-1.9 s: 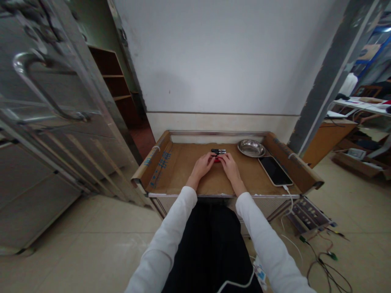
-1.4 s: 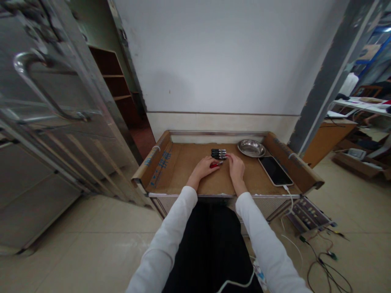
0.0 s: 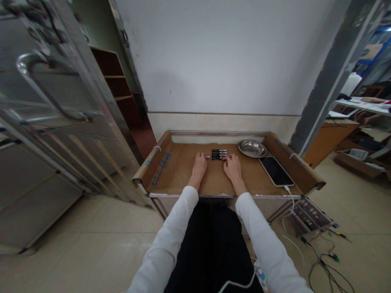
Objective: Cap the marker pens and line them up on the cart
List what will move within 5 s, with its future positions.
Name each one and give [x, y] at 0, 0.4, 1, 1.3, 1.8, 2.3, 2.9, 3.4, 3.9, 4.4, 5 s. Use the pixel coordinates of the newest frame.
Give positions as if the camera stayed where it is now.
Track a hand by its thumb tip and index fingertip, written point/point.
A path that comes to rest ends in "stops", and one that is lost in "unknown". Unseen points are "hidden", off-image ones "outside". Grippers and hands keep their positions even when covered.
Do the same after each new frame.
left hand: [204, 158]/[207, 157] [204, 160]/[209, 156] [212, 163]/[217, 162] [215, 163]/[216, 163] [212, 160]/[213, 160] [213, 160]/[214, 160] [213, 162]/[216, 161] [213, 162]/[216, 160] [215, 162]/[217, 157] [216, 165]/[217, 159] [216, 161]/[216, 160]

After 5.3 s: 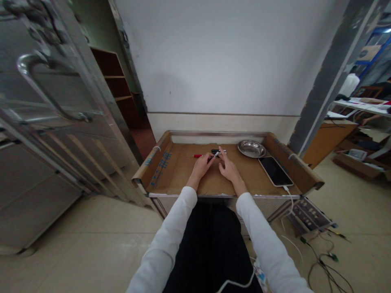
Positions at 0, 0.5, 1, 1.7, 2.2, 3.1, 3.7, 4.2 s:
black-capped marker pen: [213, 157] [205, 155] [203, 154] [202, 157] stops
left hand: [215, 159]/[215, 157] [205, 157]/[205, 157] [202, 158]/[203, 157] [208, 159]/[209, 156] [216, 159]/[217, 159] [218, 160]/[219, 159] [219, 157]/[221, 152] [221, 162]/[223, 156]
right hand: [220, 164]/[218, 148] [221, 164]/[216, 155] [218, 163]/[216, 158] [224, 162]/[222, 159] [225, 161]/[224, 159] [225, 160]/[225, 159] [224, 159]/[222, 158] [228, 157]/[226, 154]

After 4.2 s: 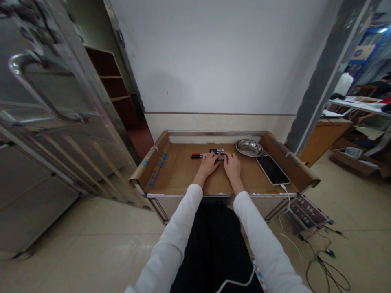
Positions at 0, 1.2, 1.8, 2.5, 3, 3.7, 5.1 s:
black-capped marker pen: [219, 160] [209, 152] [200, 156] [197, 159] stops
left hand: [219, 162]/[221, 156] [211, 155]/[211, 153] [203, 158]/[202, 156] [207, 158]/[208, 154] [212, 160]/[213, 156] [214, 160]/[213, 159] [215, 158]/[216, 158]
right hand: [226, 157]/[224, 154] [221, 163]/[220, 147] [221, 163]/[219, 152] [223, 162]/[221, 153] [223, 161]/[222, 154] [223, 160]/[223, 160] [224, 157]/[219, 157]

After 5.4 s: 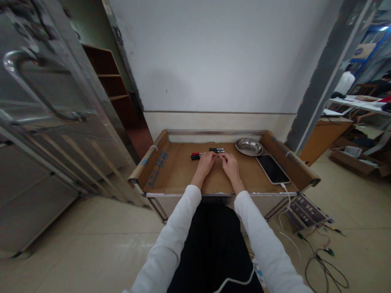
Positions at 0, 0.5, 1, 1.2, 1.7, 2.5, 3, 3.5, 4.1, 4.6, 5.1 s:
black-capped marker pen: [218, 151] [218, 151] [218, 152] [218, 152] [218, 160] [214, 156] [201, 157] [199, 158] [196, 159] stops
left hand: [215, 157]/[216, 157] [216, 158]/[217, 154] [218, 162]/[218, 151] [218, 162]/[218, 153] [219, 163]/[219, 159] [215, 157]/[216, 154] [202, 159]/[202, 157] [202, 160]/[201, 157] [211, 156]/[210, 155] [213, 154]/[213, 154] [217, 155]/[216, 154]
right hand: [223, 156]/[218, 156] [220, 158]/[217, 157] [226, 155]/[224, 155] [226, 155]/[225, 155] [226, 156]/[225, 155] [220, 161]/[218, 148] [223, 161]/[221, 157] [223, 161]/[222, 157] [221, 160]/[220, 154] [222, 158]/[221, 154] [224, 156]/[224, 155]

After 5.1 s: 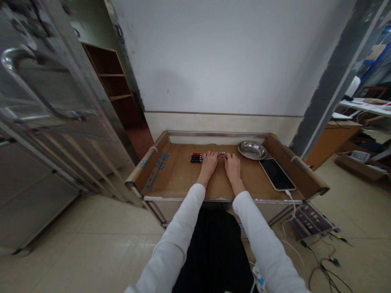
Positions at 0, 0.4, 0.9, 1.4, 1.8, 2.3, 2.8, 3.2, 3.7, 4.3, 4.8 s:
black-capped marker pen: [219, 154] [218, 153] [219, 154] [219, 154] [219, 153] [219, 153] [220, 163] [217, 158] [208, 157] [200, 163] [198, 164]
left hand: [218, 158]/[218, 157] [220, 158]/[220, 157] [220, 158]/[220, 157] [220, 157]/[220, 157] [220, 156]/[221, 155] [217, 157]/[219, 151] [223, 163]/[222, 161] [217, 160]/[219, 157] [211, 158]/[210, 156] [203, 165]/[201, 161] [216, 166]/[217, 167]
right hand: [226, 158]/[225, 158] [226, 158]/[223, 157] [226, 158]/[223, 157] [225, 157]/[222, 156] [226, 157]/[222, 156] [226, 156]/[222, 155] [229, 157]/[224, 154] [230, 160]/[225, 157] [220, 168]/[220, 150] [222, 166]/[225, 153] [223, 166]/[224, 156]

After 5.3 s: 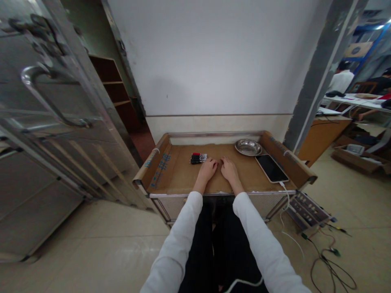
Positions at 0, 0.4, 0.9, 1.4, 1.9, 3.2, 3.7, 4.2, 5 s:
black-capped marker pen: [199, 163] [199, 163] [199, 163] [199, 162] [216, 162] [210, 152] [212, 157] [215, 158] [219, 158]
left hand: [216, 163]/[217, 165] [215, 165]/[218, 165] [214, 166]/[219, 166] [203, 161]/[204, 159] [213, 164]/[212, 161] [211, 152]/[207, 151] [212, 159]/[211, 158] stops

